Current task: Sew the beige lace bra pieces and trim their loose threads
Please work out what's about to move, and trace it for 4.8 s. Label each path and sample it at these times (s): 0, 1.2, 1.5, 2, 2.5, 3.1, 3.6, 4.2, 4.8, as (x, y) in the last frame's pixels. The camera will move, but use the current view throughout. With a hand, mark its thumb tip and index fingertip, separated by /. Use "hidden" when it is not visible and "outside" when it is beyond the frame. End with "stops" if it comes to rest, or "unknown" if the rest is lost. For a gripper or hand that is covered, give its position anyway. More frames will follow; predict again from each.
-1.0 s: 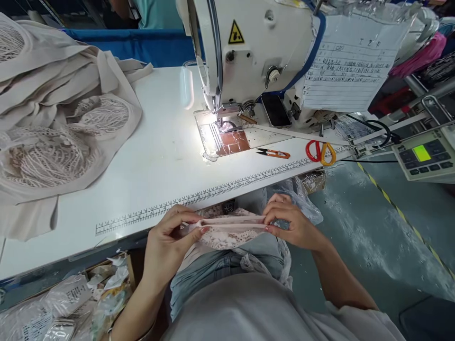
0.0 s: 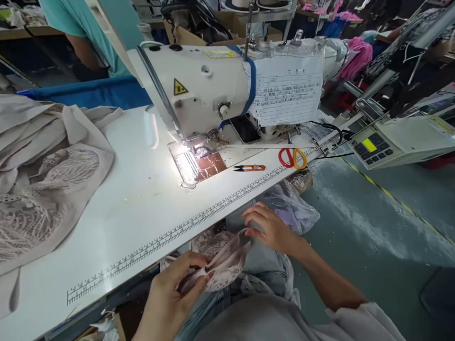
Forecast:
beige lace bra piece: (223, 261) (218, 242) (217, 242) (218, 244) (230, 257) (226, 246) (223, 248) (223, 244) (224, 242)
left hand: (205, 270)/(205, 270) (189, 251)/(189, 248) (189, 250)/(189, 252) (191, 252)/(188, 251) (230, 251)/(229, 258) (221, 247)/(221, 258) (219, 242)/(215, 254) (217, 239)/(211, 254) (219, 240)/(216, 253)
right hand: (244, 237)/(246, 233) (249, 225)/(257, 228) (247, 221)/(254, 223) (247, 220)/(249, 225) (228, 248)/(232, 250) (239, 230)/(242, 228) (239, 227)/(239, 222) (238, 227)/(241, 229) (238, 227)/(239, 229)

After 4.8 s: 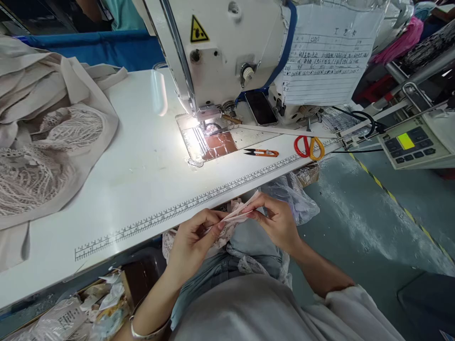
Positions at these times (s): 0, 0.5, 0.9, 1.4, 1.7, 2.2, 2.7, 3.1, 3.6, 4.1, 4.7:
beige lace bra piece: (230, 224) (231, 221) (233, 219) (237, 217) (237, 223) (234, 226) stops
orange thread snips: (262, 152) (262, 152) (262, 152) (262, 152) (262, 152) (262, 152) (253, 196) (247, 211) (244, 206) (249, 205) (241, 210)
left hand: (225, 222)/(220, 234) (226, 225)/(224, 236) (226, 224)/(223, 235) (242, 217)/(239, 218) (242, 212)/(240, 218) (240, 209)/(240, 210) (239, 211)/(240, 213) (240, 217)/(239, 223) (238, 215)/(239, 218) (238, 214)/(231, 206) (236, 216)/(234, 218)
right hand: (246, 211)/(246, 214) (244, 210)/(251, 213) (246, 210)/(257, 210) (238, 211)/(251, 205) (240, 207)/(250, 200) (257, 160)/(256, 156) (252, 193)/(252, 200) (237, 215)/(241, 220) (242, 203)/(249, 212) (237, 215)/(241, 215) (241, 204)/(243, 217)

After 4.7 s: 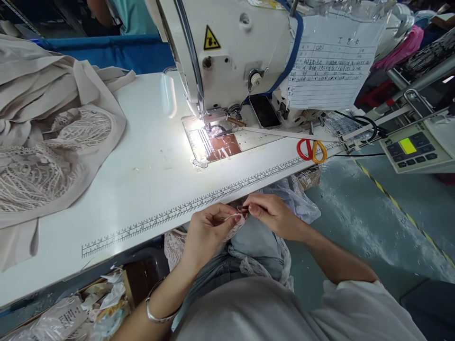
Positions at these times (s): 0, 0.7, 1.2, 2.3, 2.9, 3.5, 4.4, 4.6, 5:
beige lace bra piece: (237, 224) (237, 226) (237, 222) (247, 231) (240, 226) (230, 224) (185, 297) (193, 262) (198, 243)
orange thread snips: (246, 210) (245, 213) (250, 208) (302, 208) (300, 198) (281, 187) (241, 260) (227, 229) (226, 219)
left hand: (241, 216)/(238, 218) (242, 217)/(237, 221) (241, 214)/(231, 211) (221, 240)/(217, 224) (208, 238)/(200, 231) (204, 240)/(194, 240) outside (176, 256)/(172, 268) (191, 249)/(193, 238)
right hand: (246, 205)/(247, 218) (237, 215)/(248, 224) (234, 211)/(244, 215) (287, 203)/(288, 206) (292, 194)/(291, 199) (274, 186)/(276, 193) (245, 238)/(236, 255) (240, 219)/(227, 225) (230, 207)/(223, 213)

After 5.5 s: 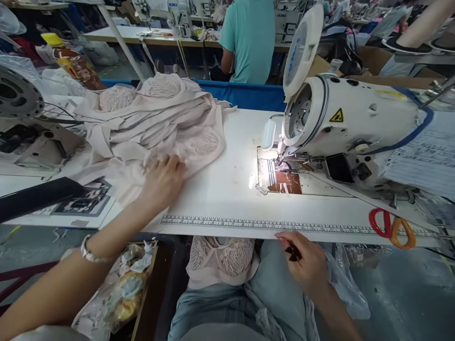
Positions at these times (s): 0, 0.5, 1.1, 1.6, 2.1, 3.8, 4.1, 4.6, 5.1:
orange thread snips: (294, 252) (281, 234) (268, 215) (257, 215) (253, 231) (263, 222) (272, 227) (305, 187) (288, 180)
beige lace bra piece: (179, 156) (241, 233) (256, 218) (254, 220) (244, 225) (241, 188) (254, 200) (289, 205) (283, 206)
right hand: (284, 239)/(274, 237) (254, 269)/(255, 295) (253, 205)/(262, 218) (241, 214)/(248, 226) (243, 230)/(252, 239) (251, 218)/(250, 235) (266, 230)/(273, 241) (311, 185)/(306, 191) (282, 178)/(284, 182)

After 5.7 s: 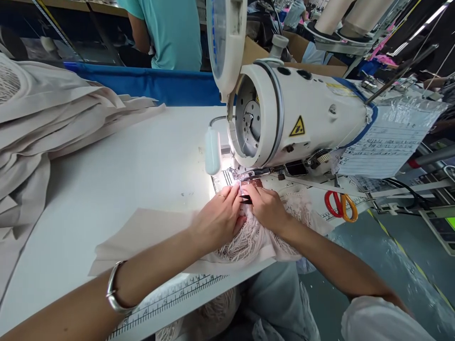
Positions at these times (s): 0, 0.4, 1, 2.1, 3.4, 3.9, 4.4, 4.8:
orange thread snips: (247, 199) (246, 201) (245, 199) (243, 190) (253, 200) (255, 196) (265, 195) (264, 204)
beige lace bra piece: (257, 232) (257, 233) (257, 232) (244, 219) (240, 210) (241, 207) stops
left hand: (245, 214)/(241, 199) (245, 214)/(244, 192) (243, 211)/(239, 187) (229, 200)/(233, 201) (236, 207)/(239, 201) (235, 205)/(238, 196) (234, 203)/(236, 198) (238, 207)/(239, 199)
right hand: (246, 193)/(242, 192) (249, 196)/(238, 186) (251, 196)/(238, 183) (248, 187)/(243, 191) (260, 199)/(240, 185) (258, 194)/(238, 188) (258, 193)/(251, 186) (271, 200)/(245, 193)

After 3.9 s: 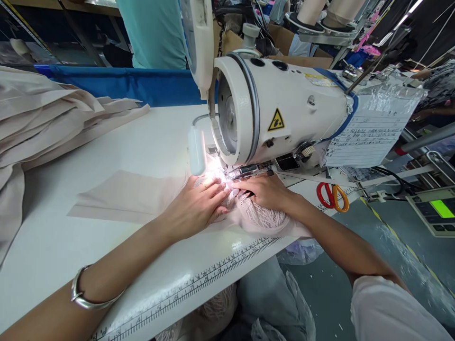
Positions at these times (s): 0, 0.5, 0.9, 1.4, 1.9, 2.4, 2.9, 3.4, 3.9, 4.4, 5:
orange thread snips: (247, 193) (257, 192) (257, 201) (252, 192) (254, 194) (253, 192) (251, 193) (250, 182) (248, 179) (248, 190) (246, 190)
beige lace bra piece: (233, 206) (236, 204) (236, 206) (236, 199) (235, 197) (228, 188) stops
left hand: (226, 204)/(230, 194) (225, 202)/(228, 196) (229, 206)/(230, 198) (231, 205)/(229, 192) (230, 203)/(229, 191) (218, 199)/(226, 190) (208, 187)/(225, 187) (205, 185)/(223, 184) (236, 208)/(233, 190) (231, 204)/(237, 190) (210, 190)/(224, 185)
right hand: (251, 191)/(230, 186) (251, 191)/(243, 184) (264, 196)/(237, 191) (260, 189)/(235, 182) (258, 186)/(237, 186) (255, 190)/(234, 183) (256, 190)/(233, 183) (244, 185)/(246, 183) (243, 182)/(242, 178) (257, 188)/(235, 183) (253, 189)/(235, 185)

